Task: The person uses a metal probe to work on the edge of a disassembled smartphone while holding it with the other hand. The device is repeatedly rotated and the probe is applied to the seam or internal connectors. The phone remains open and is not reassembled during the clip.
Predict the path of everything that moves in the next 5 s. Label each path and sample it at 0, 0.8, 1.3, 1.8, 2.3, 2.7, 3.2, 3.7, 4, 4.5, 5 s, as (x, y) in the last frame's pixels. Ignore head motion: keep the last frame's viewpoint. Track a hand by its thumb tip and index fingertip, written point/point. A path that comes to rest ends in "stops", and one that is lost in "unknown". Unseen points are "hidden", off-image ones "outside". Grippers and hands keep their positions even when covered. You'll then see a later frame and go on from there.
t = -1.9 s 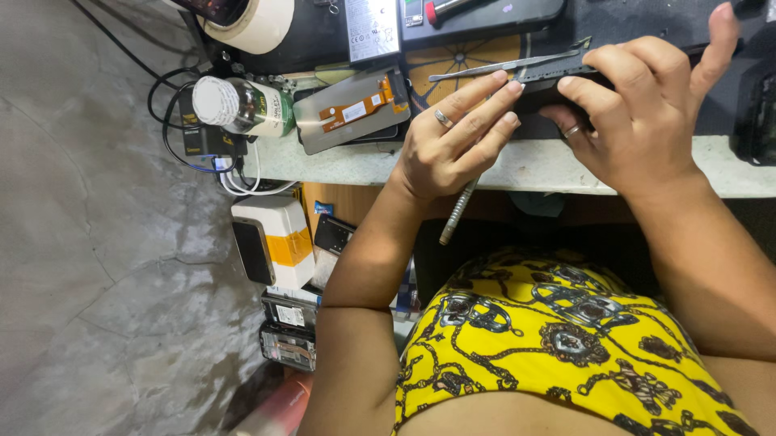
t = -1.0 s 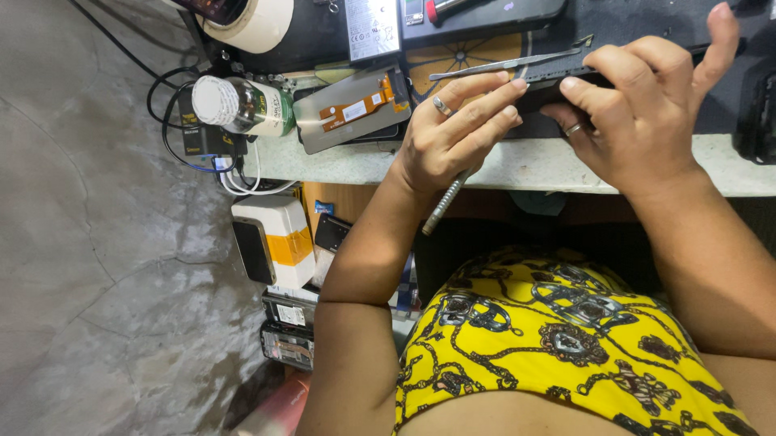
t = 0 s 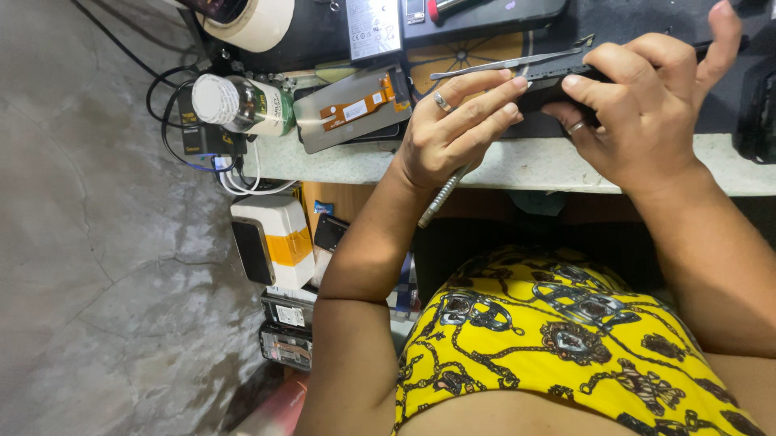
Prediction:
silver metal probe knife: (466, 167) (466, 153) (463, 105) (469, 163) (478, 172) (462, 154) (474, 165) (471, 164) (474, 165) (489, 165) (478, 169)
black disassembled smartphone: (559, 87) (561, 89) (559, 88) (560, 85) (561, 88) (561, 89) (565, 86) (564, 86) (562, 87) (576, 79) (565, 82)
left hand: (518, 114)/(513, 105) (521, 110)/(516, 98) (523, 99)/(512, 86) (506, 113)/(509, 103) (508, 119)/(508, 111) (513, 111)/(511, 99) (521, 111)/(520, 103) (523, 109)/(522, 100) (530, 107)/(526, 100) (534, 112)/(542, 100) (513, 112)/(520, 104)

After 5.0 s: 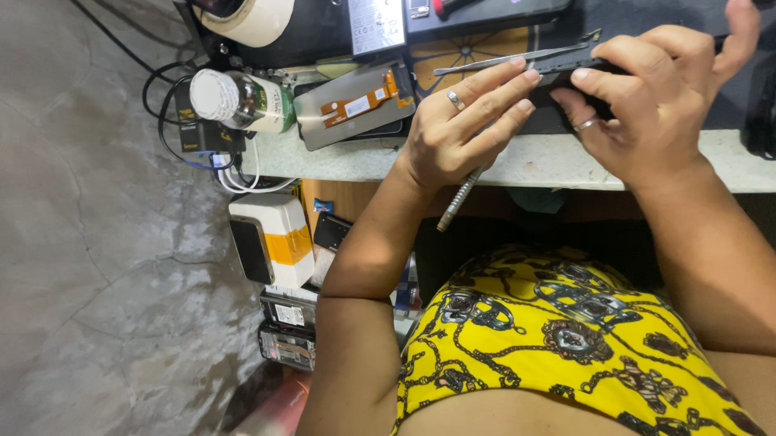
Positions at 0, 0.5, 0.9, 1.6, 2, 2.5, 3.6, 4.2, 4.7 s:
silver metal probe knife: (479, 167) (467, 170) (479, 169) (456, 134) (457, 132) (473, 165) (454, 109) (446, 93) (470, 162)
left hand: (516, 109)/(522, 101) (500, 108)/(504, 103) (494, 114)/(505, 107) (502, 106)/(498, 99) (507, 102)/(500, 93) (508, 110)/(505, 108) (515, 97)/(503, 82) (508, 90)/(503, 78) (504, 105)/(511, 98)

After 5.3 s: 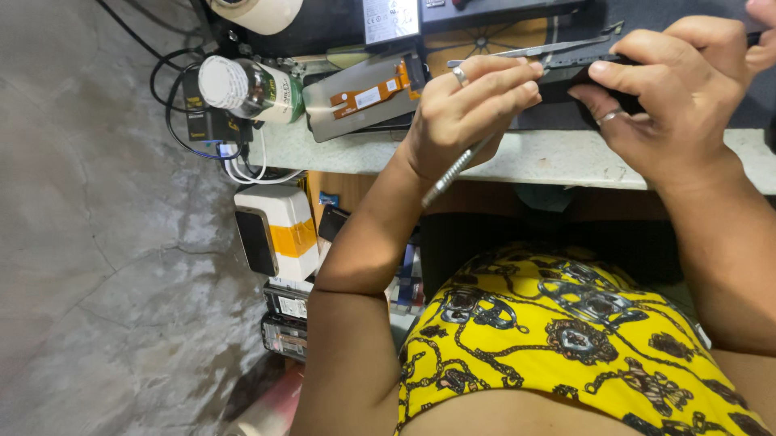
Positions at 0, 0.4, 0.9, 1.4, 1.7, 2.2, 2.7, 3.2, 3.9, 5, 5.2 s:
silver metal probe knife: (478, 143) (472, 95) (474, 98) (479, 154) (477, 153) (475, 105) (473, 92) (464, 84) (465, 83) (476, 74) (482, 84)
black disassembled smartphone: (583, 74) (578, 73) (579, 71) (580, 72) (578, 73) (580, 75) (582, 58) (581, 48) (580, 44) (591, 48) (588, 49)
left hand: (531, 93)/(528, 86) (537, 84)/(523, 72) (536, 83)/(522, 71) (525, 94)/(528, 90) (529, 92)/(529, 86) (539, 89)/(526, 76) (534, 70)/(524, 58) (531, 42)/(515, 33) (528, 39)/(518, 31) (547, 49)/(540, 27) (564, 45)/(551, 25)
right hand: (603, 103)/(611, 86) (597, 104)/(608, 87) (594, 103)/(609, 85) (597, 102)/(609, 84) (600, 103)/(606, 87) (599, 103)/(612, 85) (602, 88)/(614, 68) (587, 90)/(611, 44) (593, 89)/(609, 21) (592, 87)/(600, 26) (593, 87)/(598, 27)

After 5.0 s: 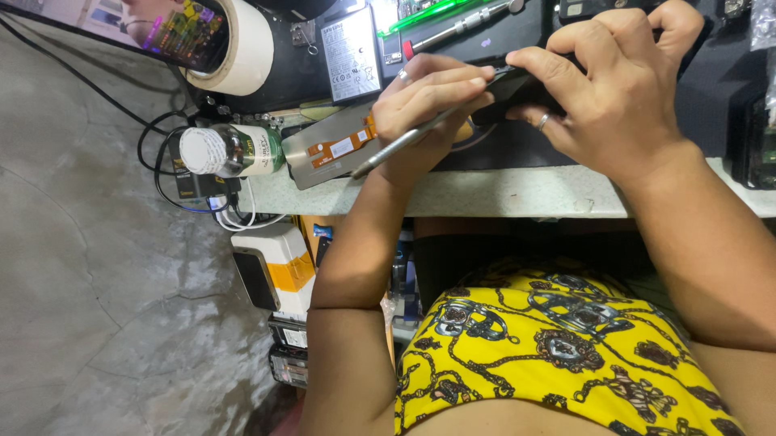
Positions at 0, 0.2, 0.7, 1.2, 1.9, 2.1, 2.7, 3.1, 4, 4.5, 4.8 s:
silver metal probe knife: (430, 125) (437, 133) (445, 153) (434, 159) (440, 177) (439, 166) (420, 117) (411, 109) (410, 113) (414, 129) (422, 143)
left hand: (491, 98)/(480, 82) (504, 94)/(488, 81) (497, 98)/(489, 93) (486, 104)/(477, 97) (485, 110)/(482, 103) (484, 111)/(479, 99) (486, 100)/(476, 92) (485, 103)/(474, 93) (481, 107)/(472, 99) (482, 110)/(468, 100) (485, 115)/(473, 108)
right hand: (542, 121)/(537, 73) (543, 121)/(535, 73) (550, 117)/(540, 79) (545, 122)/(542, 88) (546, 125)/(547, 95) (545, 126)/(548, 97) (546, 126)/(552, 99) (545, 126)/(546, 98) (540, 122)/(524, 112) (534, 122)/(506, 105) (515, 127)/(511, 99)

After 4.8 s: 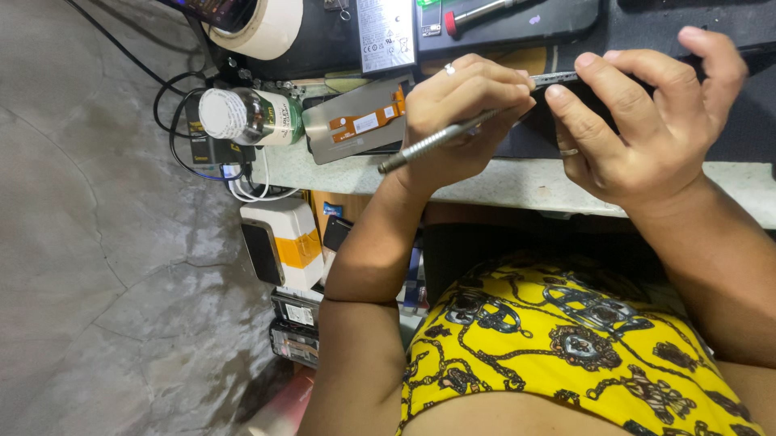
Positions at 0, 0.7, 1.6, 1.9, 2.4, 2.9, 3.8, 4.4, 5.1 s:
silver metal probe knife: (461, 128) (483, 183) (462, 150) (458, 130) (456, 136) (474, 176) (459, 175) (460, 172) (452, 128)
black disassembled smartphone: (586, 92) (585, 88) (580, 95) (578, 96) (575, 95) (543, 105) stops
left hand: (531, 104)/(520, 96) (506, 122)/(520, 111) (518, 111)/(514, 105) (524, 109)/(510, 99) (521, 110)/(510, 101) (512, 119)/(514, 115) (510, 121)/(505, 116) (512, 118)/(511, 112) (520, 107)/(506, 96)
right hand: (558, 119)/(558, 89) (573, 114)/(561, 100) (572, 120)/(553, 104) (566, 121)/(544, 102) (558, 120)/(539, 102) (574, 115)/(565, 86) (584, 110)/(574, 95) stops

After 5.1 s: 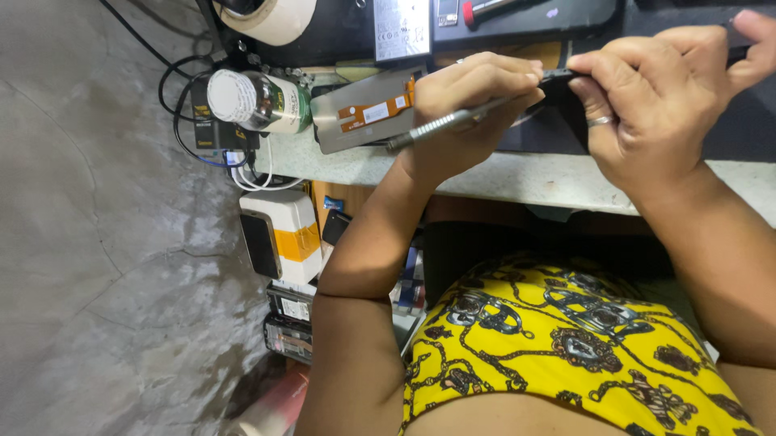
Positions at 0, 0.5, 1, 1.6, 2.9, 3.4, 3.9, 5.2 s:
silver metal probe knife: (469, 115) (459, 74) (436, 109) (464, 113) (469, 136) (476, 148) (474, 141) (486, 154)
black disassembled smartphone: (563, 92) (558, 89) (585, 65) (597, 55) (571, 75) (575, 81) stops
left hand: (541, 95)/(528, 83) (537, 79)/(524, 70) (495, 89)/(490, 67) (509, 84)/(504, 62) (525, 96)/(521, 87) (534, 104)/(531, 97) (536, 107)/(535, 96) (544, 102)/(542, 95)
right hand: (604, 101)/(590, 84) (600, 101)/(586, 84) (593, 90)/(598, 64) (597, 79)/(615, 49) (606, 85)/(610, 67) (608, 84)/(608, 72) (611, 86)/(610, 74) (617, 86)/(616, 86)

